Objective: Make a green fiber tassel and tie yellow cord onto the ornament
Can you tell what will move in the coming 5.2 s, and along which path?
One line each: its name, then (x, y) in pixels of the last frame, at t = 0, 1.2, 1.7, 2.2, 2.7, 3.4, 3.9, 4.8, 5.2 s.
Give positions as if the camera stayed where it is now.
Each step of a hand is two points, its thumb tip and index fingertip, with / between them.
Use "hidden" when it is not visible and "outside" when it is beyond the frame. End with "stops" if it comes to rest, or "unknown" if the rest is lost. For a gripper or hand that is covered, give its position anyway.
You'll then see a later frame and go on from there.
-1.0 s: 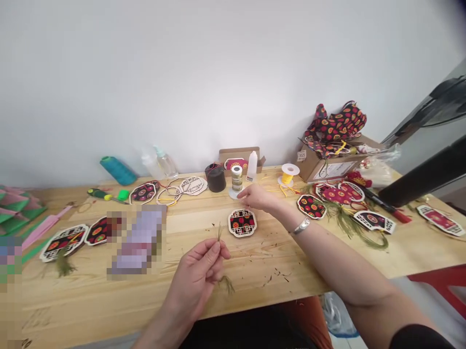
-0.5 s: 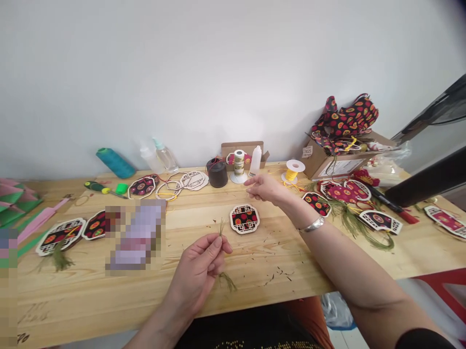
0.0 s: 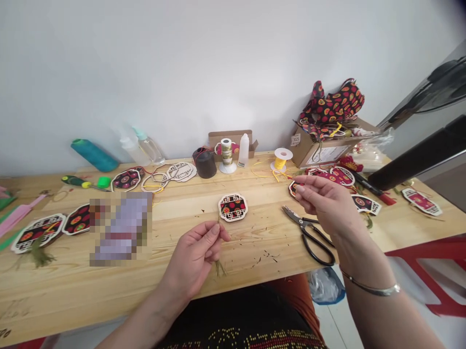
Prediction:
green fiber bundle: (218, 242) (231, 245) (220, 217) (236, 239) stops
thin green binding thread: (290, 185) (262, 228) (256, 208) (244, 225) (253, 217) (242, 226) (243, 226) (241, 230) (241, 230)
left hand: (223, 227)/(225, 232) (238, 228)/(239, 232) (223, 213)/(226, 212) (244, 228)/(242, 236) (240, 226)/(242, 230) (241, 228)/(244, 235) (240, 228)/(243, 235) (240, 227)/(241, 226) (240, 228)/(241, 227)
right hand: (296, 186)/(293, 180) (291, 225)/(293, 233) (299, 205)/(293, 211) (250, 223)/(250, 226) (269, 207)/(265, 214) (240, 225)/(242, 228) (242, 224)/(244, 229) (238, 230)/(241, 234) (241, 231)/(242, 236)

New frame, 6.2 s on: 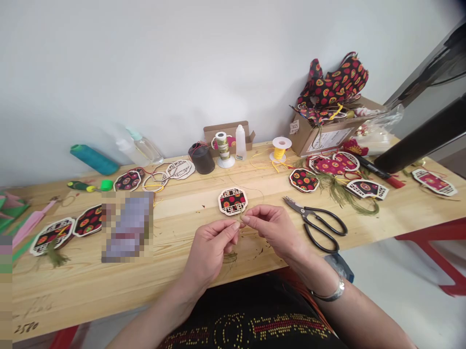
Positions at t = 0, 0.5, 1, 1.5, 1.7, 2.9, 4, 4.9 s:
green fiber bundle: (236, 233) (236, 233) (238, 235) (240, 234) (241, 235) (223, 219) (186, 210) (137, 226)
thin green binding thread: (243, 217) (244, 217) (244, 223) (247, 218) (248, 219) (225, 219) (219, 193) (190, 205)
left hand: (241, 226)/(243, 234) (240, 224)/(243, 229) (244, 229)/(247, 238) (245, 225)/(247, 240) (248, 226)/(252, 231) (220, 215)/(220, 210) (192, 208)/(191, 207) (148, 226)/(157, 217)
right hand: (242, 218)/(244, 221) (248, 212)/(242, 219) (244, 227)/(240, 224) (245, 218)/(251, 226) (247, 219)/(253, 226) (223, 224)/(210, 216) (237, 184)/(239, 192) (221, 195)/(221, 203)

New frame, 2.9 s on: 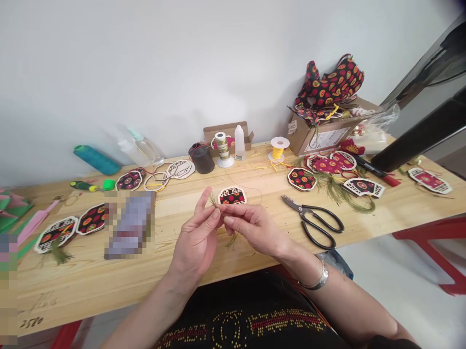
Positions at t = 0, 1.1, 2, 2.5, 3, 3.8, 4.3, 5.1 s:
green fiber bundle: (222, 215) (187, 207) (139, 223) (208, 217) (216, 225) (211, 243) stops
black scissors: (307, 215) (307, 215) (307, 215) (307, 215) (305, 215) (303, 215) (282, 234) (250, 242)
thin green binding thread: (224, 215) (218, 191) (190, 202) (212, 203) (220, 211) hidden hidden hidden
left hand: (219, 212)/(219, 207) (192, 205)/(191, 204) (150, 223)/(159, 215) (209, 205)/(223, 207) (223, 217)/(227, 221) (215, 219)/(218, 221) (216, 219)/(219, 220) (220, 223)/(225, 222)
right hand: (222, 221)/(210, 213) (235, 182)/(238, 190) (220, 192)/(220, 200) (218, 203)/(219, 214) (223, 206)/(222, 214) (315, 225)/(313, 214) (281, 249)/(279, 234) (244, 254)/(257, 258)

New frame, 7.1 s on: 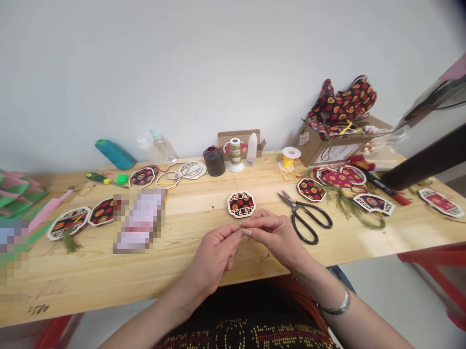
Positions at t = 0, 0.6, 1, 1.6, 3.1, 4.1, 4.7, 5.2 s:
green fiber bundle: (239, 235) (241, 235) (243, 233) (234, 238) (245, 209) (239, 213) (241, 212) (242, 182)
left hand: (244, 230)/(251, 229) (231, 221)/(249, 227) (242, 227)/(248, 236) (239, 228)/(240, 234) (246, 205)/(248, 218) (246, 204)/(245, 212) (250, 203)/(247, 215) (242, 185)/(246, 191)
right hand: (244, 233)/(243, 226) (250, 222)/(250, 228) (251, 223)/(251, 231) (264, 219)/(259, 222) (253, 198)/(252, 205) (245, 202)/(242, 202) (244, 198)/(248, 203) (249, 176)/(244, 182)

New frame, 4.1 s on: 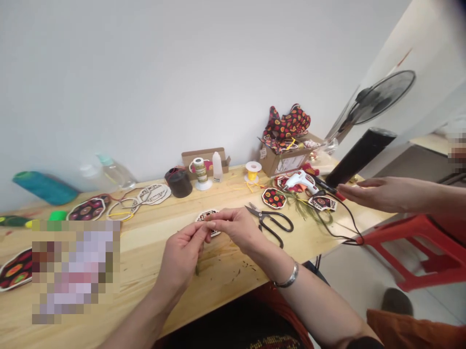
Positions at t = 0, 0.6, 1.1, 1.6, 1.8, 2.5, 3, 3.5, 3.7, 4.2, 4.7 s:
green fiber bundle: (201, 238) (204, 236) (204, 204) (188, 153) (179, 118) (196, 172) (211, 217) (215, 230) (215, 232) (220, 232) (211, 245)
left hand: (209, 226)/(210, 234) (212, 225)/(210, 237) (203, 208)/(208, 212) (192, 145)/(190, 144) (184, 100)/(179, 101) unknown
right hand: (205, 225)/(204, 225) (206, 220)/(210, 224) (210, 197)/(206, 203) (207, 240)/(205, 245) (208, 245)/(209, 253) (224, 220)/(225, 229) (214, 220)/(212, 214) (218, 231)/(213, 228) (219, 231)/(218, 231) (227, 204)/(236, 210) (218, 233)/(223, 242)

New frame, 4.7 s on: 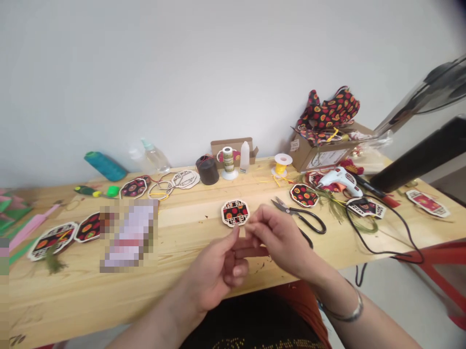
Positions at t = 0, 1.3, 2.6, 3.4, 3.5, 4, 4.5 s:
green fiber bundle: (241, 233) (237, 265) (223, 267) (225, 271) (225, 271) (217, 267) (223, 268)
black scissors: (299, 215) (299, 215) (294, 218) (266, 257) (265, 257) (299, 262) (291, 218)
left hand: (246, 229)/(257, 244) (240, 232)/(244, 233) (230, 236)/(235, 239) (234, 243)/(237, 254) (235, 243)/(238, 255) (215, 227)/(217, 229) (221, 233)/(224, 236)
right hand: (249, 223)/(254, 232) (240, 308)/(237, 321) (311, 236)/(306, 220) (262, 278)/(277, 276) (260, 277)/(275, 276) (305, 268)/(311, 270) (332, 205)/(328, 206)

